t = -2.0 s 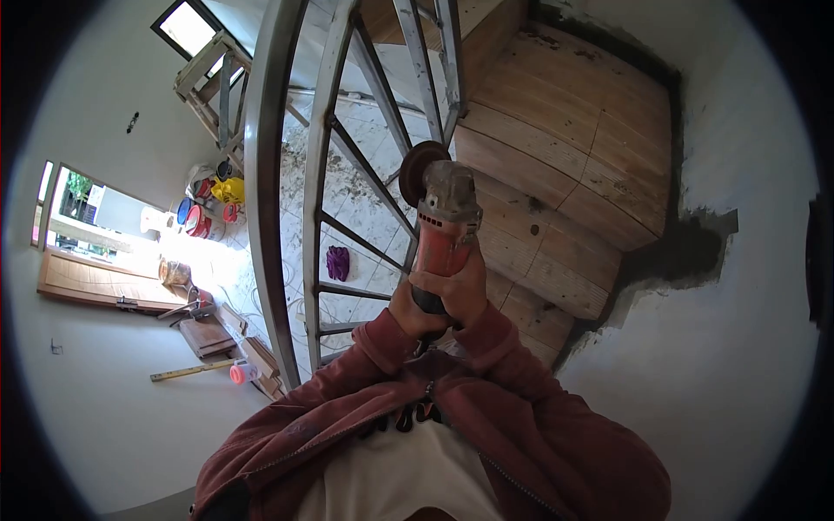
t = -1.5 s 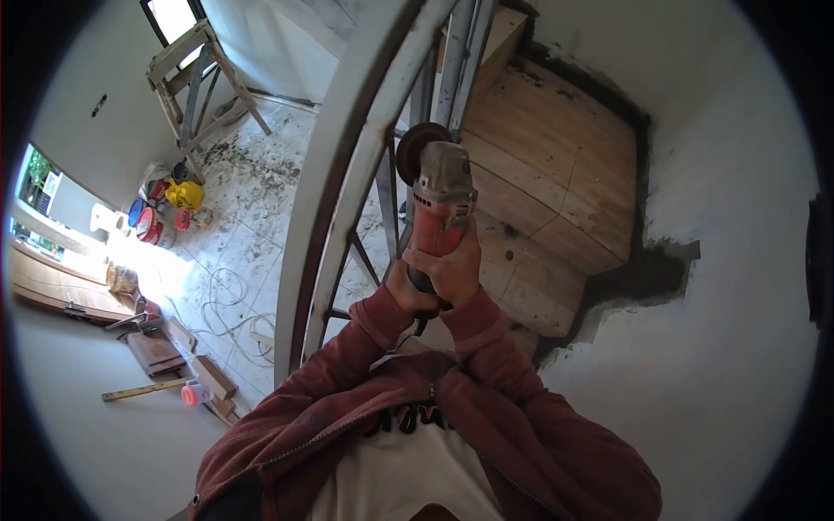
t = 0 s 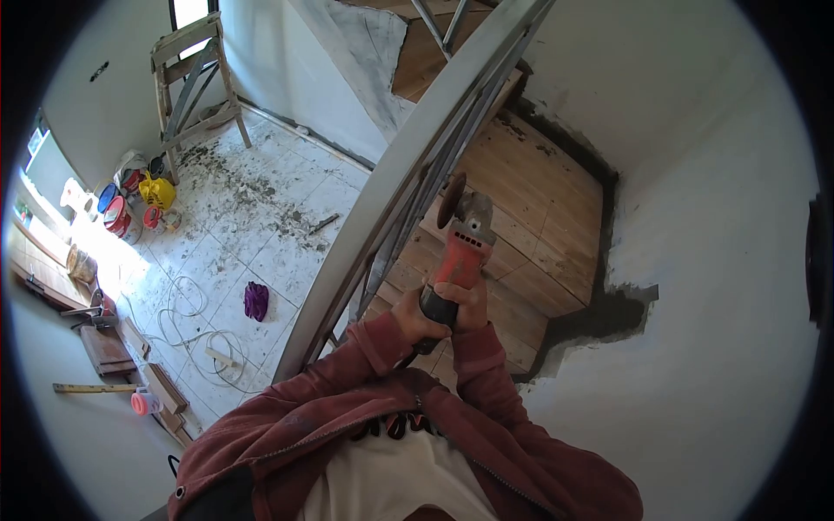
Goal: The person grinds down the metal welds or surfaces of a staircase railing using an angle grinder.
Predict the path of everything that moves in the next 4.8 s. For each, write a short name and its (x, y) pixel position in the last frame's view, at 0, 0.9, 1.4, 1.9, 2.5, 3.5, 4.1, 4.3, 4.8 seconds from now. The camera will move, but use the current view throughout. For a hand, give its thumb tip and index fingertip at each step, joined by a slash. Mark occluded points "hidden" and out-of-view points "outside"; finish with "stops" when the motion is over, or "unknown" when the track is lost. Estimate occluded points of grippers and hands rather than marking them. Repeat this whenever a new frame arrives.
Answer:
red angle grinder: (460, 260) (446, 261) (446, 260) (445, 263) (443, 263) (445, 262) (446, 262) (444, 263) (441, 269)
right hand: (435, 290)/(445, 262) (422, 290)/(447, 259) (421, 291)/(447, 261) (419, 293)/(444, 260) (420, 293)/(442, 260) (420, 295)/(443, 261) stops

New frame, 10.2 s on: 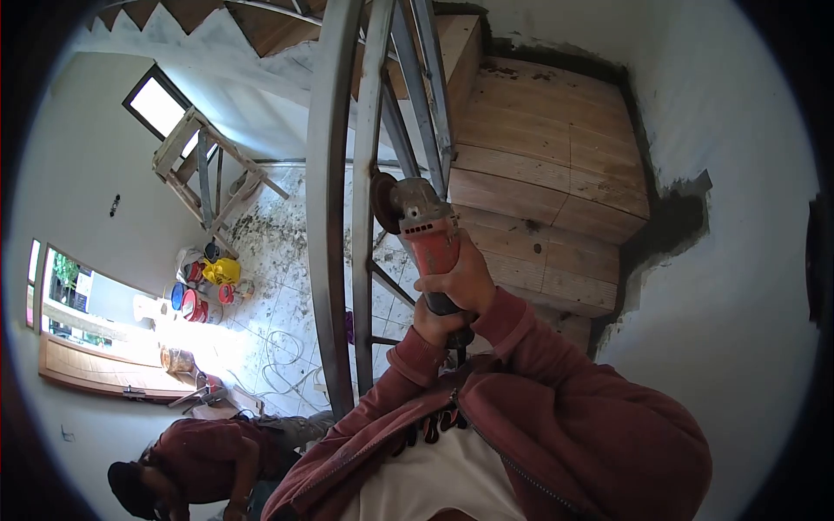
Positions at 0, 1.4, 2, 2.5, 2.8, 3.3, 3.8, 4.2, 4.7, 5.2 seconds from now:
red angle grinder: (430, 241) (431, 240) (441, 238) (474, 218) (469, 219) (460, 234) (332, 148) (181, 205) (200, 237) (202, 240)
left hand: (467, 317)/(461, 286) (465, 315)/(461, 284) (469, 315)/(462, 287) (472, 317)/(473, 274) (458, 329)/(470, 292) (448, 336)/(460, 303) (370, 302)/(384, 241) (243, 251)/(243, 216) (251, 272)/(257, 242) (257, 269)/(264, 245)
right hand: (419, 284)/(441, 238) (417, 283)/(442, 236) (425, 279)/(448, 236) (438, 259)/(464, 214) (425, 258)/(466, 214) (412, 281)/(448, 239) (285, 237)/(316, 133) (191, 257)/(203, 197) (208, 280)/(218, 230) (211, 281)/(219, 234)

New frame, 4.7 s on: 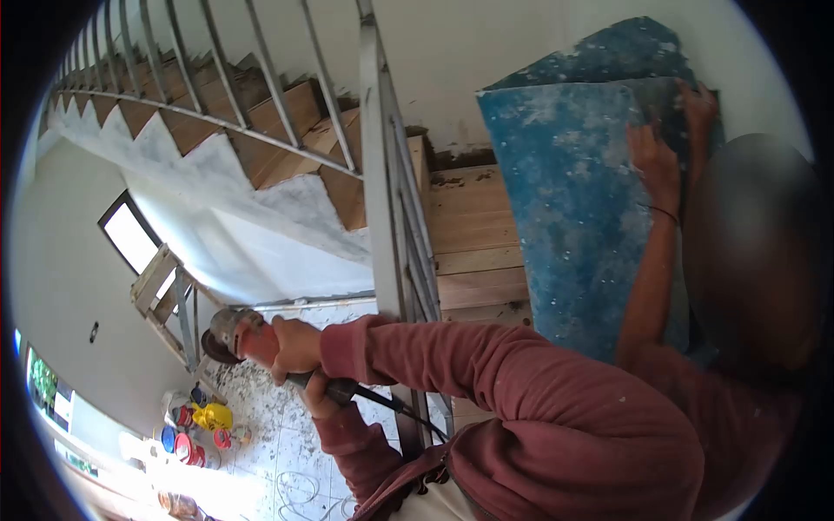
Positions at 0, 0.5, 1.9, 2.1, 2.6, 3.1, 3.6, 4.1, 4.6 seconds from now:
red angle grinder: (261, 343) (262, 346) (367, 309) (452, 285) (484, 305) (469, 311) (470, 312) (471, 312) (461, 308)
left hand: (319, 370)/(316, 346) (321, 370)/(319, 350) (459, 357)/(432, 321) (517, 345)/(494, 310) (539, 345)/(517, 327) (520, 350)/(499, 331) (518, 347)/(499, 329) (520, 348)/(501, 329) (511, 347)/(490, 325)
right hand: (278, 380)/(277, 336) (282, 381)/(281, 339) (389, 368)/(380, 299) (467, 335)/(446, 273) (490, 338)/(485, 308) (473, 342)/(470, 312) (474, 341)/(466, 310) (477, 342)/(472, 314) (467, 338)/(459, 309)

